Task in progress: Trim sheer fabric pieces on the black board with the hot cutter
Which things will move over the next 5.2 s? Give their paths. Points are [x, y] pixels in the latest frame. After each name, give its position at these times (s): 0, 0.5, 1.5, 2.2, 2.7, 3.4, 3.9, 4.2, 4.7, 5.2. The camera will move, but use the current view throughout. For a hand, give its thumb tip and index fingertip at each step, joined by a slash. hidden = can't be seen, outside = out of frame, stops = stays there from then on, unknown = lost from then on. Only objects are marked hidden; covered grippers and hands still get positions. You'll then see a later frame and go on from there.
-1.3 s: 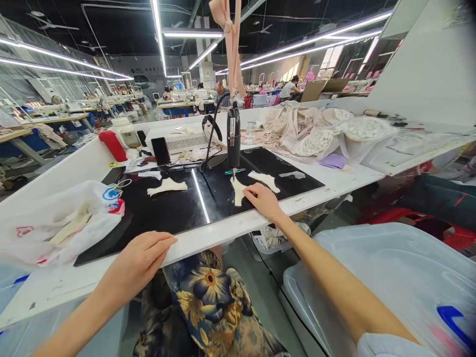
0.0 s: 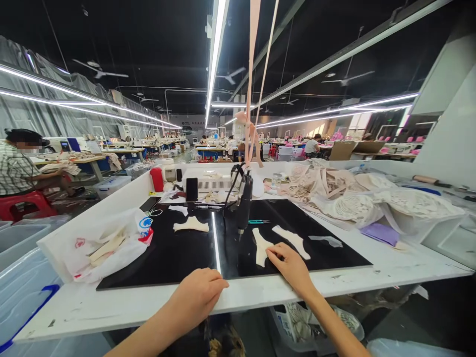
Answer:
sheer white fabric piece: hidden hidden hidden [285, 203] [262, 261] [246, 261] [231, 265] [221, 268] [208, 271] [202, 269]
left hand: [218, 288]/[227, 292] [257, 265]/[261, 257] [264, 267]/[261, 259] [259, 262]/[260, 253] [248, 240]/[253, 256] [241, 254]/[238, 256] [227, 257]/[222, 263] [218, 260]/[215, 265] [203, 258]/[198, 265] [197, 258]/[193, 261]
right hand: [267, 250]/[267, 258] [270, 254]/[268, 260] [271, 251]/[272, 258] [295, 203]/[295, 207] [260, 236]/[255, 244] [248, 253]/[244, 247] [244, 262]/[243, 266] [235, 267]/[235, 274] [225, 272]/[228, 280] [217, 280]/[220, 286]

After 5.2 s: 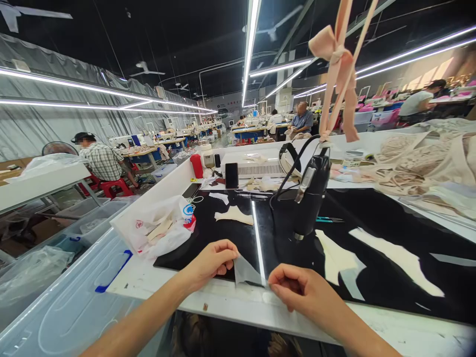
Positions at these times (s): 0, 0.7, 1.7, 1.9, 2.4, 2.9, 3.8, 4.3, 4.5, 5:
sheer white fabric piece: [248, 272] [257, 276] [263, 255] stops
sheer white fabric piece: hidden hidden hidden hidden hidden hidden [403, 246] [432, 243] [435, 238] [417, 236]
left hand: [241, 257]/[237, 258] [253, 253]/[251, 258] [249, 250]/[248, 264] [247, 248]/[247, 260] [246, 249]/[246, 260] [248, 249]/[247, 260] [249, 250]/[246, 261] [248, 250]/[247, 259] [248, 250]/[247, 258] [247, 251]/[245, 255]
right hand: [268, 291]/[272, 298] [261, 268]/[264, 277] [302, 260]/[296, 259] [369, 252]/[365, 252] [376, 254]/[383, 251] [382, 253]/[392, 251] [412, 239]/[417, 236] [427, 231]/[426, 230] [428, 229]/[425, 226] [439, 223]/[432, 219]

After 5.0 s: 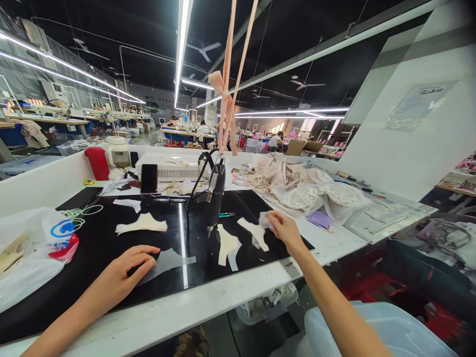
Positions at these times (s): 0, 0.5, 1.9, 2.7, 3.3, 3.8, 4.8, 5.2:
sheer white fabric piece: [265, 219] [269, 217] [189, 312] [169, 305] [149, 319] [144, 328] [155, 301] [168, 286]
left hand: [154, 264]/[154, 268] [152, 259]/[156, 258] [172, 300]/[160, 313] [144, 294]/[125, 323] [128, 291]/[113, 320] [130, 296]/[119, 316] [158, 304]/[158, 301] [164, 270]/[162, 280]
right hand: [271, 210]/[270, 208] [273, 209]/[271, 213] [209, 297]/[213, 294] [193, 293]/[212, 294] [168, 325]/[195, 322] [160, 347]/[166, 350] [151, 297]/[160, 305] [172, 276]/[177, 281]

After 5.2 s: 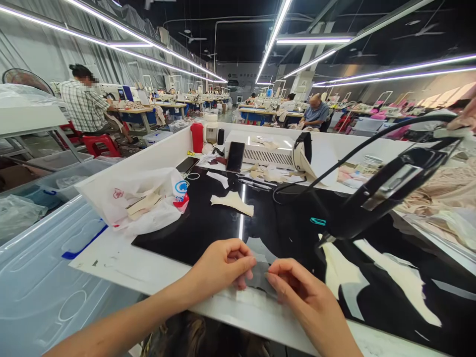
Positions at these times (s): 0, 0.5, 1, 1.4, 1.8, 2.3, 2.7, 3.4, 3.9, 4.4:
black electric hot cutter: [383, 193] [383, 193] [383, 193] [383, 193] [383, 193] [383, 193] [383, 193] [383, 193] [383, 193] [367, 193]
sheer white fabric piece: [260, 278] [259, 251] [258, 252] [258, 253] [258, 254] [260, 256] [262, 255] [262, 256] [267, 254] [273, 265]
left hand: [258, 260]/[252, 265] [253, 246]/[251, 240] [251, 250]/[244, 253] [250, 249]/[244, 253] [250, 250]/[243, 255] [258, 251]/[255, 253] [262, 257]/[260, 257] [264, 257]/[260, 254] [264, 258]/[261, 255] [272, 272]/[266, 264]
right hand: [268, 271]/[269, 277] [270, 248]/[260, 245] [268, 251]/[261, 246] [267, 252]/[260, 248] [266, 252]/[259, 249] [265, 254]/[259, 250] [266, 253]/[259, 251] [268, 251]/[261, 249] [301, 250]/[294, 239] [350, 205]/[365, 185]

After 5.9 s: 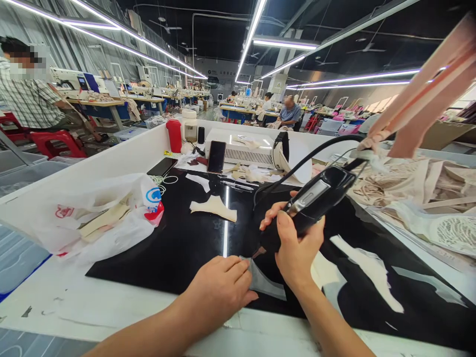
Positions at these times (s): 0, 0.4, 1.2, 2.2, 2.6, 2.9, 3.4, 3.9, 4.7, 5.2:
black electric hot cutter: [306, 206] [308, 207] [301, 205] [294, 204] [329, 216] [374, 231] [380, 246] [387, 243] [381, 246] [376, 245]
left hand: [259, 297]/[251, 277] [260, 294]/[251, 279] [259, 295]/[250, 281] [260, 295]/[250, 280] [255, 293]/[248, 282] [254, 291]/[251, 278] [260, 285]/[262, 277] [258, 287]/[262, 286] [256, 289]/[262, 291] [270, 304]/[272, 300]
right hand: [275, 210]/[292, 201] [275, 209]/[291, 205] [272, 208]/[287, 196] [267, 206]/[279, 202] [297, 219]/[311, 205] [331, 237]/[341, 220] [333, 250]/[342, 229] [338, 247]/[347, 228] [332, 254]/[342, 231] [331, 254]/[343, 230]

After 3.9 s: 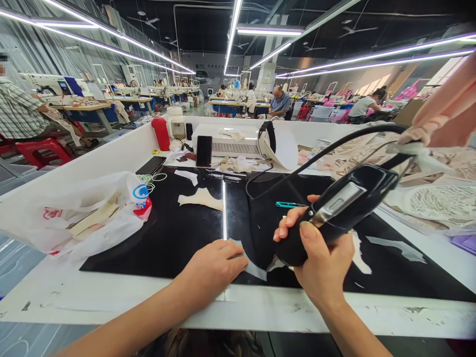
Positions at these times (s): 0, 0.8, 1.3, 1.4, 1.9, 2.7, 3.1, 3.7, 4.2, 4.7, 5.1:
black electric hot cutter: [338, 210] [334, 214] [332, 213] [332, 213] [335, 217] [320, 208] [327, 204] [321, 207] [322, 209] [327, 206] [319, 208]
left hand: [243, 266]/[247, 265] [241, 268]/[247, 269] [253, 278]/[256, 276] [252, 280]/[256, 277] [253, 285]/[257, 282] [251, 269]/[253, 264] [248, 273]/[254, 270] [250, 276]/[256, 271] [253, 279]/[256, 272] stops
right hand: [296, 218]/[308, 202] [292, 224]/[304, 205] [292, 225]/[305, 204] [293, 224]/[306, 204] [293, 226]/[304, 207] [284, 215]/[299, 200] [289, 211]/[305, 194] [286, 216]/[299, 199] [287, 216]/[302, 199] [292, 212]/[306, 197] [285, 214]/[301, 198]

